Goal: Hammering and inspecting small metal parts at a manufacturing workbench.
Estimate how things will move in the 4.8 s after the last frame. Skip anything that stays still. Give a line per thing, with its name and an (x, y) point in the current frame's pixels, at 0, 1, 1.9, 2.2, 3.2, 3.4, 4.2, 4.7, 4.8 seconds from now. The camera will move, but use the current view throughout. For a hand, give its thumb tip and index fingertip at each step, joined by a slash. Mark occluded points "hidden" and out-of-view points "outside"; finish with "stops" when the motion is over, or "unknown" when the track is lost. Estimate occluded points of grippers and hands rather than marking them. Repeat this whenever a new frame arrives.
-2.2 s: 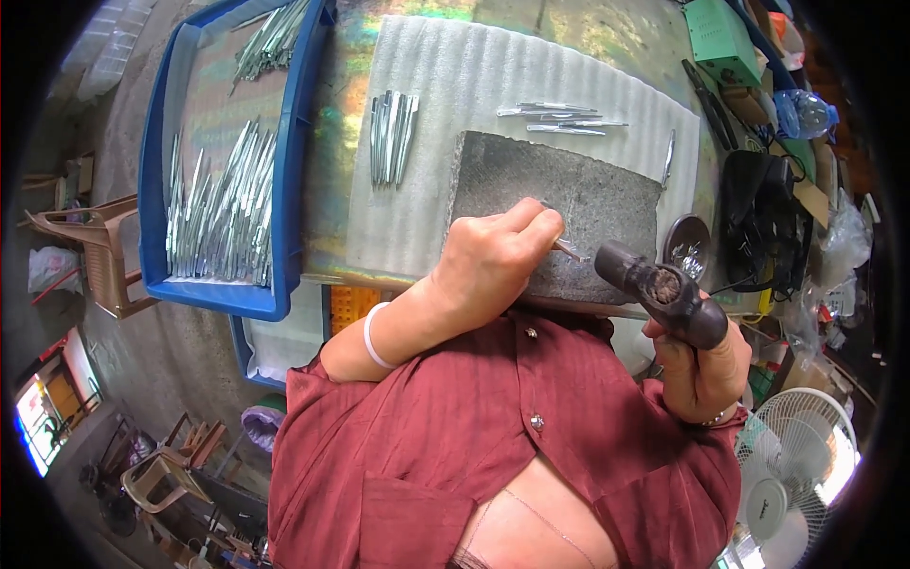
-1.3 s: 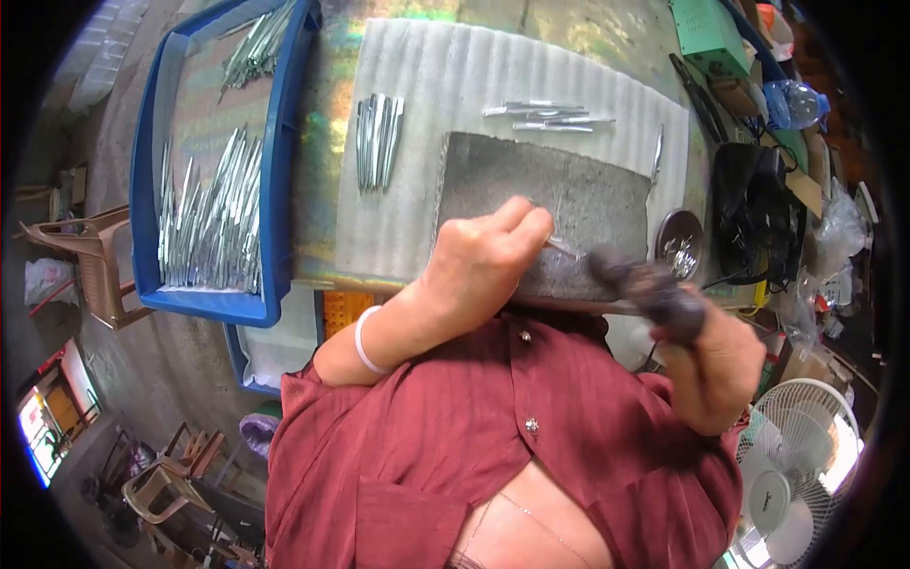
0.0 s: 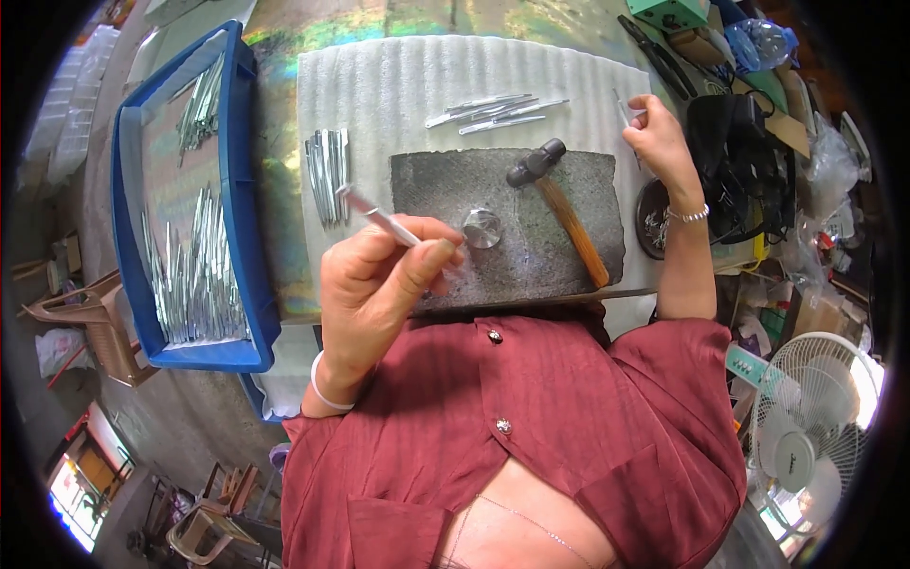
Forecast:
slim silver metal part: (398, 230) (499, 257) (506, 263) (503, 285) (513, 272) (519, 266) (470, 220) (510, 281) (508, 283)
slim pointed metal tweezers: (626, 111) (519, 237) (522, 229) (512, 266) (528, 238) (532, 234) (629, 128) stops
left hand: (438, 246)/(448, 233) (495, 271)/(496, 256) (500, 278)/(499, 271) (501, 255)/(502, 258) (520, 231)/(514, 242) (530, 222)/(520, 236) (437, 213)/(438, 200) (509, 296)/(507, 284) (508, 296)/(508, 285)
right hand: (633, 128)/(635, 107) (502, 257)/(509, 230) (509, 245)/(518, 240) (508, 197)/(517, 217) (526, 182)/(524, 195) (533, 175)/(530, 191) (588, 170)/(581, 131) (517, 262)/(507, 253) (517, 253)/(510, 246)

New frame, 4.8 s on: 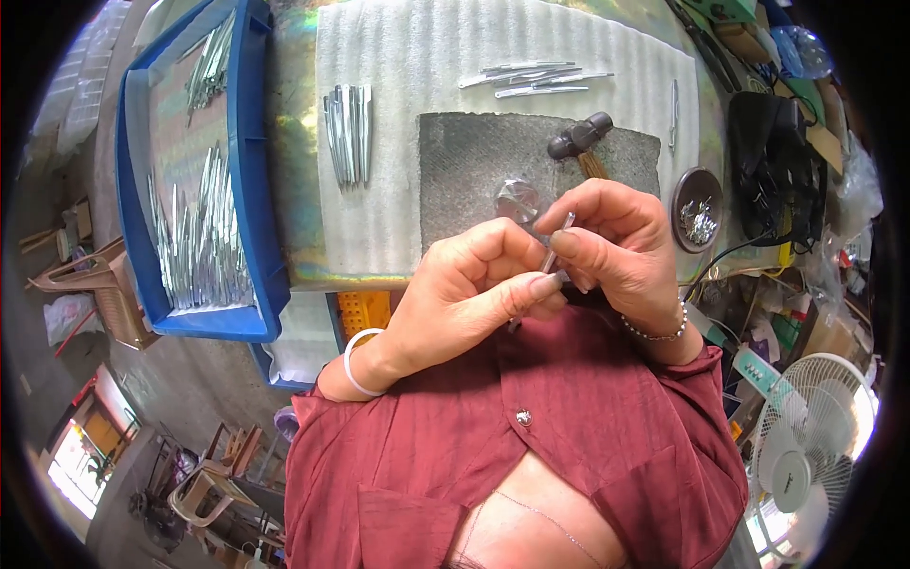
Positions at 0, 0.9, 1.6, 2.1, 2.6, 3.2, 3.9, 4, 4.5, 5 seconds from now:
slim silver metal part: (545, 267) (520, 257) (522, 268) (512, 265) (504, 264) (501, 279) (486, 268) stops
left hand: (543, 282)/(543, 269) (531, 262)/(525, 253) (527, 270)/(529, 266) (514, 270)/(536, 251) (509, 265)/(529, 248) (508, 295)/(494, 286) (488, 282)/(501, 260) (489, 285)/(502, 261) (498, 290)/(516, 259) (499, 289)/(512, 255)
right hand: (559, 236)/(551, 227) (520, 209)/(516, 211) (522, 224)/(523, 220) (508, 222)/(505, 219) (495, 219)/(493, 216) (506, 234)/(492, 221) (487, 215)/(470, 214) (489, 217)/(471, 216) (499, 226)/(481, 223) (494, 223)/(478, 221)

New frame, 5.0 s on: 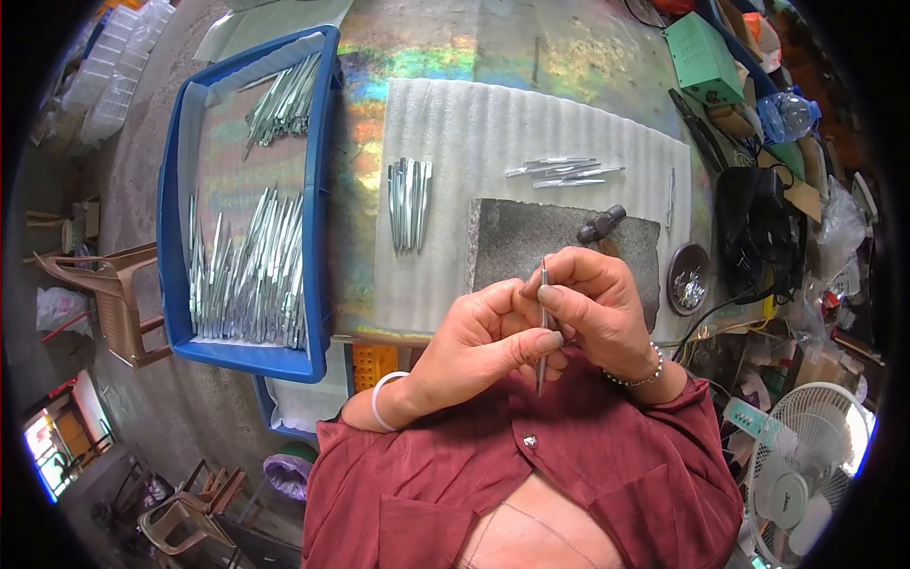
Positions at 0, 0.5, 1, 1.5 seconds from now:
slim silver metal part: (543, 326) (541, 322) (540, 319) (534, 280)
left hand: (548, 340)/(556, 315) (546, 332)/(550, 313) (545, 328)/(550, 307) (499, 304)/(508, 289)
right hand: (549, 290)/(535, 289) (546, 290)/(533, 289) (543, 283)/(530, 285) (562, 270)/(550, 263)

